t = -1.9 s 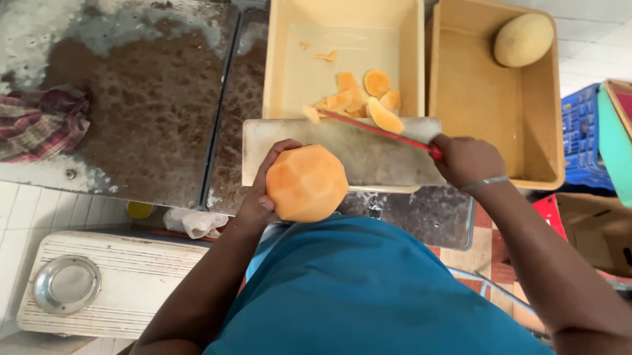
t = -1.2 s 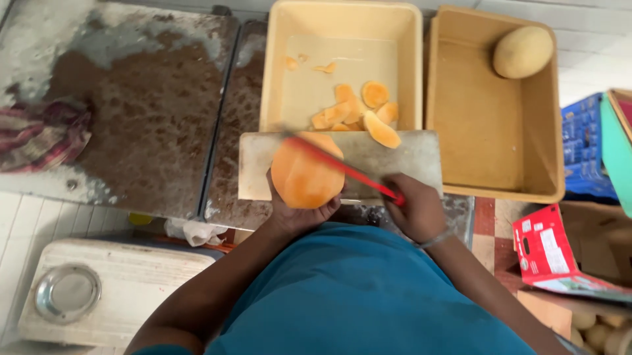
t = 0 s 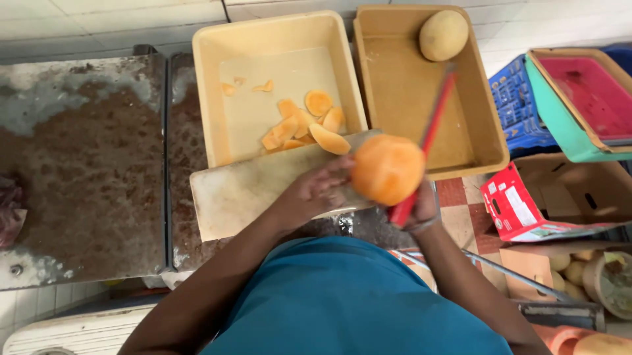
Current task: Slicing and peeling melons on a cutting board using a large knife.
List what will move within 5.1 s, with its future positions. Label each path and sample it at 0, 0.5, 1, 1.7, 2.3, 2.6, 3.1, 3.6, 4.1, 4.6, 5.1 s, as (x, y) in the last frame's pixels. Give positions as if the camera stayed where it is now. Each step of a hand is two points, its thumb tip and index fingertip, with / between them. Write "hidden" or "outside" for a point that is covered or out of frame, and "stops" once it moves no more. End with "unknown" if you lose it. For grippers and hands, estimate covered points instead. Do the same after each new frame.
long red knife: (427, 143) (426, 106) (406, 96) (476, 20) (463, 24) (430, 20) (350, 189) (343, 147) (286, 181) (298, 196) (303, 200)
peeled orange melon: (387, 170) (384, 124) (377, 101) stops
round melon with orange flesh: (443, 35) (443, 35) (443, 35) (443, 32) (418, 36) (372, 64) (231, 218) (271, 202) (258, 199) (259, 194) (257, 190)
left hand: (334, 199)/(341, 158) (314, 214)/(322, 179) (313, 238)/(315, 196) (414, 48)/(408, 47) (413, 14)/(400, 25) (351, 49)/(362, 45) (231, 233)/(211, 191) (282, 222)/(253, 173) (276, 231)/(244, 170) (278, 222)/(242, 166) (278, 219)/(243, 163)
right hand: (423, 166)/(391, 155) (416, 126)/(407, 116) (393, 123)/(389, 119) (460, 34)/(465, 25) (442, 37)/(438, 33) (409, 59)/(393, 52) (390, 202)/(384, 190) (353, 194)/(351, 179) (313, 228)/(313, 212) (322, 244)/(326, 230) (323, 243)/(327, 229)

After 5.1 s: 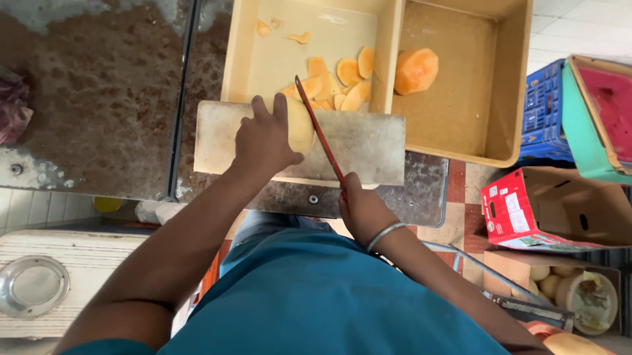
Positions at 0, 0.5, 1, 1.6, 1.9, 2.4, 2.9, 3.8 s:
long red knife: (327, 148) (329, 169) (324, 157) (369, 137) (355, 148) (325, 135) (332, 151) (362, 152)
round melon with orange flesh: (286, 126) (288, 124) (286, 124) (294, 141) (290, 136) (294, 133) (296, 131) (256, 148)
round melon end cap: hidden hidden hidden hidden hidden hidden (319, 117) (351, 88)
left hand: (300, 161)/(277, 95) (303, 156)/(274, 92) (304, 154)/(270, 94) (311, 168)/(301, 84) (302, 168)/(283, 104) (310, 163)/(282, 104) (312, 160)/(285, 101) (261, 185)/(233, 121)
right hand: (339, 194)/(345, 181) (345, 211)/(348, 196) (336, 197)/(339, 178) (373, 170)/(374, 164) (363, 187)/(364, 175) (342, 188)/(348, 173) (345, 192)/(350, 180) (378, 187)/(385, 176)

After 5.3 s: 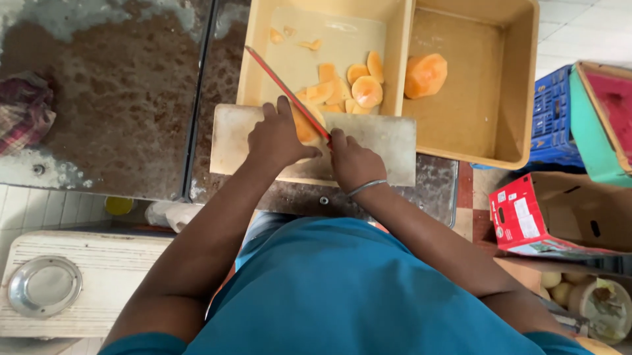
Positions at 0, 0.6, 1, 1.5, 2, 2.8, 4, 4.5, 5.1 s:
long red knife: (304, 110) (316, 115) (322, 115) (329, 130) (379, 169) (331, 126) (370, 110) (307, 117) (327, 125)
round melon with orange flesh: (299, 125) (298, 126) (300, 123) (300, 122) (305, 133) (311, 127) (278, 114) (289, 119) (287, 117)
broad yellow-edged melon rind slice: hidden hidden hidden (323, 106) (382, 156) (382, 156) (383, 124) stops
left hand: (319, 156)/(280, 100) (316, 154)/(282, 97) (316, 152)/(283, 96) (317, 151)/(284, 96) (307, 162)/(308, 100) (325, 158)/(293, 98) (298, 138)/(252, 93) (304, 145)/(267, 91) (303, 144)/(263, 92)
right hand: (334, 155)/(338, 141) (342, 158)/(348, 148) (337, 151)/(343, 144) (337, 163)/(340, 162) (391, 204)/(392, 192) (351, 164)/(358, 158) (389, 158)/(389, 145) (337, 161)/(337, 145) (339, 158)/(341, 154)

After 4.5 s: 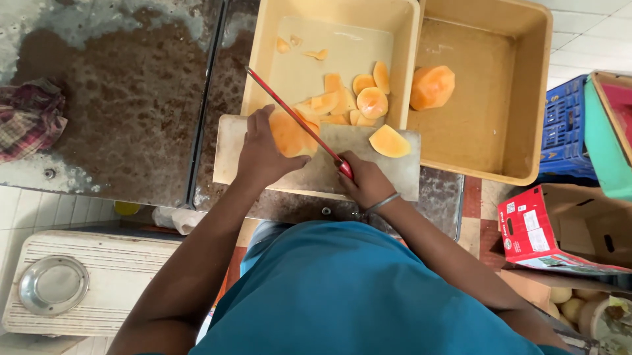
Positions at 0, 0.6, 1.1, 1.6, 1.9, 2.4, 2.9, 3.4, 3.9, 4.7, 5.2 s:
long red knife: (310, 132) (330, 140) (315, 128) (412, 179) (387, 120) (299, 133) (311, 128) (328, 156) (378, 167) (303, 124) (349, 183)
left hand: (307, 160)/(270, 106) (305, 159)/(266, 107) (301, 159)/(259, 110) (295, 172)/(276, 110) (297, 179)/(283, 106) (308, 174)/(271, 116) (307, 172)/(273, 112) (308, 170)/(274, 111) (295, 174)/(284, 106) (308, 158)/(269, 110) (310, 156)/(270, 110)
right hand: (338, 176)/(339, 161) (341, 174)/(343, 169) (322, 158)/(327, 167) (442, 198)/(443, 185) (410, 156)/(415, 145) (337, 176)/(336, 158) (329, 170)/(335, 160) (338, 193)/(338, 193) (390, 198)/(392, 185) (331, 160)/(336, 150) (366, 220)/(364, 218)

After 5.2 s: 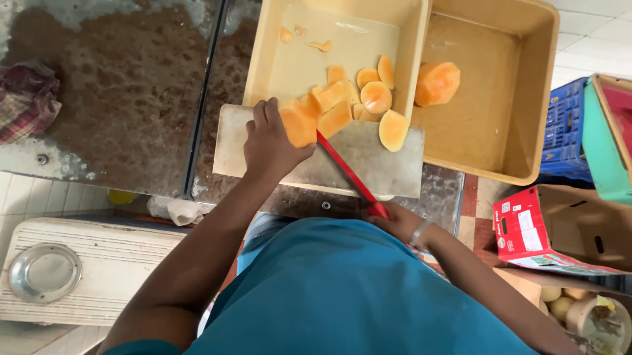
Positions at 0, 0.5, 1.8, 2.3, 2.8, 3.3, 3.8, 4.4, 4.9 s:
long red knife: (351, 176) (327, 128) (379, 178) (356, 142) (291, 116) (320, 137) (341, 144) (372, 187) (290, 107)
round melon with orange flesh: (293, 125) (295, 126) (298, 131) (285, 137) (285, 137) (294, 131) (298, 125) (299, 123) (298, 129)
left hand: (312, 147)/(273, 98) (313, 153)/(274, 95) (303, 158)/(297, 101) outside outside (313, 162)/(267, 103) (317, 149)/(277, 100) (316, 150)/(289, 97) (318, 148)/(274, 99)
right hand: (367, 214)/(365, 211) (355, 170)/(360, 154) (394, 217)/(390, 214) (370, 188)/(369, 178) (330, 153)/(334, 137) (351, 172)/(357, 164) (359, 178)/(365, 171) (389, 227)/(384, 226) (328, 146)/(334, 136)

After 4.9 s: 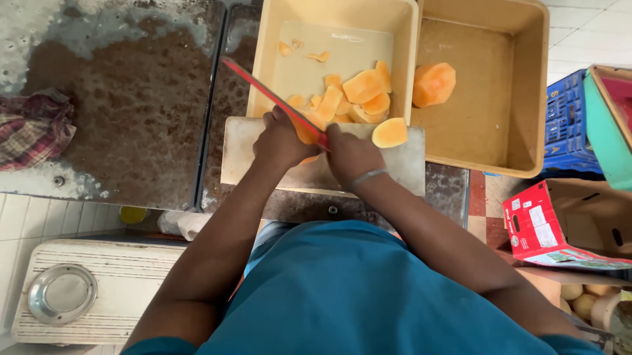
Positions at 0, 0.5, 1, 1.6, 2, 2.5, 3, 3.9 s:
long red knife: (293, 115) (321, 125) (371, 182) (410, 159) (291, 107) (315, 117) (363, 175) (378, 177)
round melon with orange flesh: (302, 135) (301, 132) (302, 130) (300, 134) (301, 134) (301, 131) (302, 129) (292, 123)
left hand: (322, 153)/(277, 109) (318, 152)/(278, 110) (320, 149)/(284, 103) (321, 148)/(282, 103) (324, 149)/(284, 110) (320, 149)/(283, 109) (322, 145)/(284, 101) (303, 129)/(274, 97)
right hand: (332, 150)/(337, 140) (344, 157)/(350, 151) (388, 223)/(383, 221) (421, 196)/(417, 181) (326, 143)/(327, 132) (336, 150)/(340, 139) (384, 217)/(380, 211) (394, 211)/(394, 203)

